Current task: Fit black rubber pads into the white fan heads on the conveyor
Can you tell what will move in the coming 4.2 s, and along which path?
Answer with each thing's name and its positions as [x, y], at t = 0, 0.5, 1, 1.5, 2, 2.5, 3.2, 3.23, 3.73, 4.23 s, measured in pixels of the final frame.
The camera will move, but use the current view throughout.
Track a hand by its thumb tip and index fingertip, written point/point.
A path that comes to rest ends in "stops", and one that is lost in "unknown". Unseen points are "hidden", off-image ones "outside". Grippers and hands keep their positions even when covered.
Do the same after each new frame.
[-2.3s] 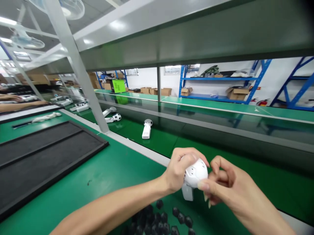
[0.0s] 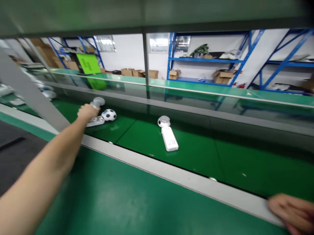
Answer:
white handheld fan: [96, 105] [138, 114] hidden hidden hidden hidden hidden hidden outside hidden
black pentagonal rubber pad: hidden outside outside [275, 216] outside [257, 216] [225, 195] [228, 198] hidden hidden
left hand: [101, 105]/[95, 101] [143, 98]/[137, 93] [234, 152]/[202, 144] [233, 170]/[214, 155] [308, 219]/[255, 178] outside/[257, 193] [272, 218]/[220, 168] [273, 217]/[219, 167] [192, 159]/[182, 152] outside

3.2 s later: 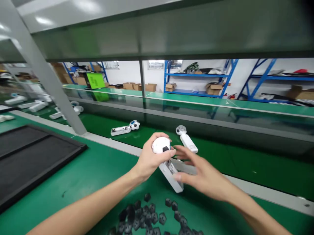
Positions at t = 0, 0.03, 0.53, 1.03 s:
white handheld fan: [166, 162] [169, 163] [249, 158] outside
left hand: [178, 152]/[169, 140] [178, 152]/[169, 140] [159, 140]/[157, 139] [202, 176]/[208, 174]
right hand: [173, 174]/[172, 150] [170, 180]/[170, 151] [253, 163]/[246, 161] [194, 147]/[188, 147]

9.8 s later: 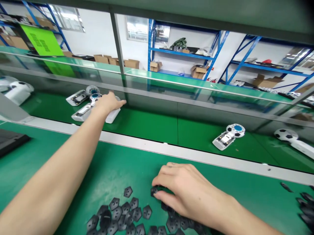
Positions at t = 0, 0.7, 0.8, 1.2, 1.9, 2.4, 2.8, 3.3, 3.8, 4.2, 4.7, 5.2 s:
white handheld fan: [113, 112] [118, 94] [134, 100] [156, 129] [129, 121] [132, 117] [135, 115] [137, 113] [157, 120] [183, 123] stops
white handheld fan: [82, 95] [82, 95] [82, 95] [82, 95] [82, 95] [82, 95] [82, 95] [82, 95] [82, 95] [98, 94] [55, 58] [37, 59]
black pentagonal rubber pad: [155, 191] [138, 150] [134, 140] [168, 103] [121, 103] [119, 102] [118, 101] [140, 94] [149, 105] [149, 103] hidden hidden
black pentagonal rubber pad: hidden hidden hidden hidden hidden hidden hidden [104, 179] [104, 179] [104, 179] [105, 180] [125, 154]
left hand: [128, 103]/[112, 95] [116, 67]/[124, 79] [131, 66]/[137, 82] [155, 93]/[164, 106] [128, 89]/[141, 102] unknown
right hand: [157, 196]/[155, 192] [131, 178]/[134, 183] [144, 141]/[138, 146] [169, 104]/[171, 113] [113, 111]/[138, 117] [89, 104]/[128, 105] [109, 105]/[130, 98] [122, 133]/[140, 119] [155, 131]/[161, 128] [138, 141]/[136, 139] [101, 184]/[103, 179] [127, 159]/[121, 161]

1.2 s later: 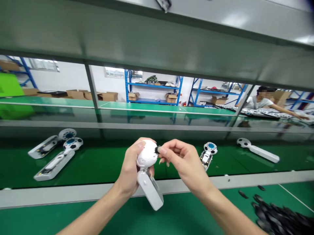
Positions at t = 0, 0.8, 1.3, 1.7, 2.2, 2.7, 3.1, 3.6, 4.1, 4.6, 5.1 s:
white handheld fan: [149, 171] [123, 171] [125, 164] [126, 159] [127, 155] [146, 156] [171, 153] stops
white handheld fan: [52, 143] [52, 143] [52, 143] [52, 143] [52, 143] [52, 143] [81, 141] [50, 121] [57, 135] [95, 164] [107, 168]
black pentagonal rubber pad: [157, 149] [124, 163] [119, 159] [116, 157] [129, 137] [137, 143] [138, 142] hidden hidden hidden hidden
black pentagonal rubber pad: hidden hidden hidden hidden outside outside outside outside [116, 211] hidden hidden
left hand: [145, 141]/[153, 146] [124, 144]/[133, 148] unknown
right hand: [157, 149]/[160, 154] [116, 171]/[134, 167] [96, 171]/[125, 157] [108, 163]/[126, 152] [115, 184]/[131, 161] [146, 170]/[151, 163] [130, 188]/[128, 186] outside [120, 217]/[112, 224] [125, 229]/outside outside

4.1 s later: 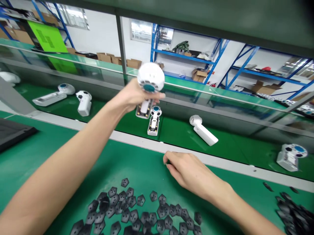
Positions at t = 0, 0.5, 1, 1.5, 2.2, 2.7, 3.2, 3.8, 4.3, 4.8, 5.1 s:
white handheld fan: [149, 88] [176, 124] [185, 129] [194, 131] [204, 132] [196, 139] [188, 139] [173, 135] [236, 130] stops
white handheld fan: [54, 95] [54, 95] [54, 95] [54, 95] [54, 95] [54, 95] [54, 95] [54, 95] [54, 95] [111, 104] [115, 89]
black pentagonal rubber pad: [167, 161] hidden hidden hidden [198, 123] [183, 133] hidden hidden hidden hidden hidden
left hand: [166, 97]/[161, 89] [192, 127]/[186, 121] [197, 117]/[188, 122] [195, 116]/[187, 118] [198, 111]/[187, 117] [186, 119]/[175, 121] [187, 136]/[175, 123] [183, 125]/[171, 116] [146, 102]/[146, 104] [118, 101]/[111, 105] [129, 93]/[120, 92]
right hand: [172, 166]/[166, 168] [173, 174]/[169, 177] [171, 179]/[168, 175] [183, 137]/[181, 139] [201, 119]/[198, 128] [186, 130]/[183, 137] [184, 136]/[179, 139] [171, 167]/[175, 180] [155, 200]/[157, 199] [164, 181]/[160, 184] [161, 195]/[158, 191]

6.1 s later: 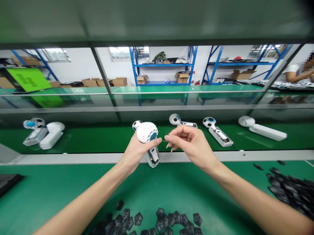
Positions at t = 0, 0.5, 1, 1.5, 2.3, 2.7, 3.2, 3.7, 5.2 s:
white handheld fan: [150, 142] [154, 145] [154, 147] [145, 144] [140, 136] stops
white handheld fan: [52, 135] [52, 135] [52, 135] [52, 135] [52, 135] [83, 137] [80, 118] [94, 125] [155, 155]
black pentagonal rubber pad: [166, 138] [165, 138] [159, 144] hidden hidden hidden hidden hidden hidden
black pentagonal rubber pad: hidden hidden hidden hidden hidden [163, 205] [163, 206] [160, 185] [160, 147]
left hand: [162, 137]/[154, 132] [167, 145]/[150, 127] [167, 144]/[154, 131] [152, 131]/[145, 126] [125, 124]/[120, 123] [101, 131]/[86, 131] [93, 106]/[80, 105] [106, 103]/[100, 104] [170, 147]/[156, 135]
right hand: [162, 138]/[169, 140] [164, 136]/[168, 142] [159, 145]/[160, 147] [166, 137]/[163, 142] [162, 221]/[167, 218] [168, 195]/[168, 199] [167, 212]/[164, 205] [164, 186]/[160, 188] [158, 149]/[160, 151]

